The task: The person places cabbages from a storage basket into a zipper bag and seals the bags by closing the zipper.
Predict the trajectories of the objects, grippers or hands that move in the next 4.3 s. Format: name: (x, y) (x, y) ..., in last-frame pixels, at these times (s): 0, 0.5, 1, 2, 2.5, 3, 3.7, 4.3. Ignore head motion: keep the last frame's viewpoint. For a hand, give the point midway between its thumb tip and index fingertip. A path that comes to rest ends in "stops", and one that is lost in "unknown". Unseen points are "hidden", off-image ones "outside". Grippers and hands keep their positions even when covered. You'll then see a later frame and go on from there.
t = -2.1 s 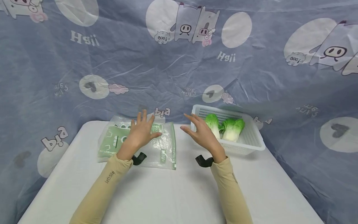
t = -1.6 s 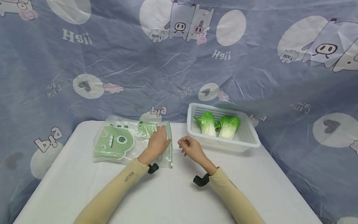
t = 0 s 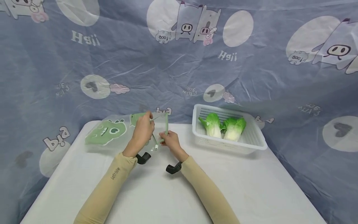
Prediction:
clear zipper bag with green cartoon print: (128, 132) (123, 136) (123, 136) (127, 140) stops
green and white cabbage: (212, 126) (212, 126) (212, 126) (212, 126) (212, 125) (211, 124) (216, 110) (196, 118)
left hand: (156, 121) (148, 115) (153, 124) (164, 132) (165, 132) (165, 133) (164, 130) (165, 130)
right hand: (164, 135) (165, 142) (166, 141) (217, 124) (218, 131) (217, 128) (220, 116) (199, 123)

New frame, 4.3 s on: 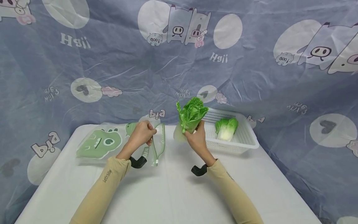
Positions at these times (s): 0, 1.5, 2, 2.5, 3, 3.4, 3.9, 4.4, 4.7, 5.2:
clear zipper bag with green cartoon print: (121, 142) (125, 142) (127, 141) (127, 140) (129, 140) (131, 141) (136, 142) (138, 139) (143, 130) (152, 119)
green and white cabbage: (189, 119) (164, 144) (160, 143) (155, 144) (154, 142) (154, 142) (157, 138) (159, 135) (162, 132) (162, 116)
left hand: (158, 131) (161, 129) (165, 130) (163, 129) (165, 131) (167, 140) (161, 167) (163, 152) (160, 137) (143, 102)
right hand: (193, 124) (164, 148) (160, 143) (159, 143) (172, 131) (173, 130) (177, 129) (180, 127) (184, 123) (191, 108)

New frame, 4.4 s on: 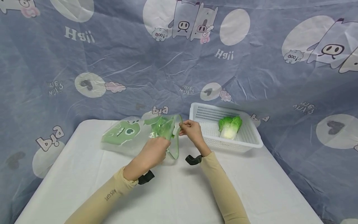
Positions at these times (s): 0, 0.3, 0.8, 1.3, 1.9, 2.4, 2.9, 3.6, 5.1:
clear zipper bag with green cartoon print: (141, 136) (147, 127) (156, 116) (153, 115) (158, 118) (158, 119) (155, 117) (120, 113) (131, 148)
green and white cabbage: (163, 133) (166, 129) (167, 113) (161, 111) (165, 111) (157, 126) (157, 134) (112, 128) hidden
left hand: (166, 149) (164, 134) (147, 98) (137, 87) (136, 82) (137, 82) (129, 81) (108, 88) (173, 141)
right hand: (183, 125) (188, 121) (196, 105) (190, 105) (195, 99) (188, 101) (188, 97) (160, 97) (227, 117)

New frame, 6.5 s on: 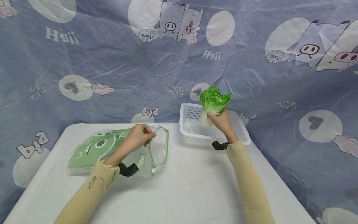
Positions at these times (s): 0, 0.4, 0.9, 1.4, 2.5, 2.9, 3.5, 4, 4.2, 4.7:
green and white cabbage: (213, 106) (193, 117) (160, 140) (154, 146) (155, 149) (154, 151) (153, 151) (150, 154) (150, 153) (149, 145)
left hand: (158, 136) (157, 134) (156, 129) (155, 128) (152, 130) (155, 133) (153, 132) (153, 132) (154, 132) (147, 128)
right hand: (217, 109) (193, 123) (165, 145) (158, 153) (158, 154) (155, 156) (160, 161) (164, 142) (162, 142) (167, 133)

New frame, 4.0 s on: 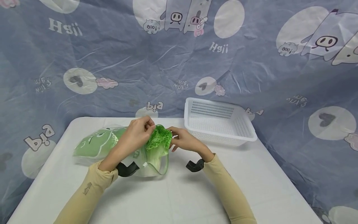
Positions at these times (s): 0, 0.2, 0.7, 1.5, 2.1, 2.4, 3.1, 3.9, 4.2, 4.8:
clear zipper bag with green cartoon print: (117, 146) (118, 145) (125, 144) (136, 133) (143, 132) (145, 124) (148, 119) (146, 118) (149, 120) (159, 129)
green and white cabbage: hidden hidden hidden hidden hidden hidden hidden (133, 139) (134, 139) (142, 135)
green and white cabbage: (156, 150) (156, 149) (156, 141) (163, 135) (156, 121) (154, 113) (155, 105) (152, 117) (157, 122) (164, 133)
left hand: (158, 128) (159, 128) (152, 124) (155, 142) (142, 120) (137, 108) (135, 93) (133, 90) (134, 101) (162, 102)
right hand: (169, 138) (167, 138) (172, 129) (180, 122) (184, 115) (185, 109) (187, 104) (184, 100) (188, 101) (194, 109)

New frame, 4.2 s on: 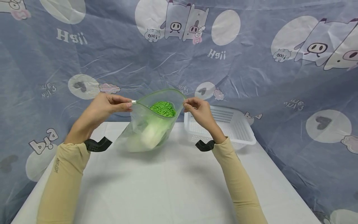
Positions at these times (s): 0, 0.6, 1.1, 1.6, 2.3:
clear zipper bag with green cartoon print: (150, 123) (159, 131) (159, 139) (145, 131) (145, 139)
green and white cabbage: (135, 141) (142, 137) (137, 135) (132, 134) hidden
green and white cabbage: (157, 125) (164, 135) (166, 142) (151, 136) (158, 138)
left hand: (136, 104) (162, 106) (170, 114) (128, 100) (159, 143)
right hand: (187, 104) (193, 112) (175, 119) (186, 128) (181, 121)

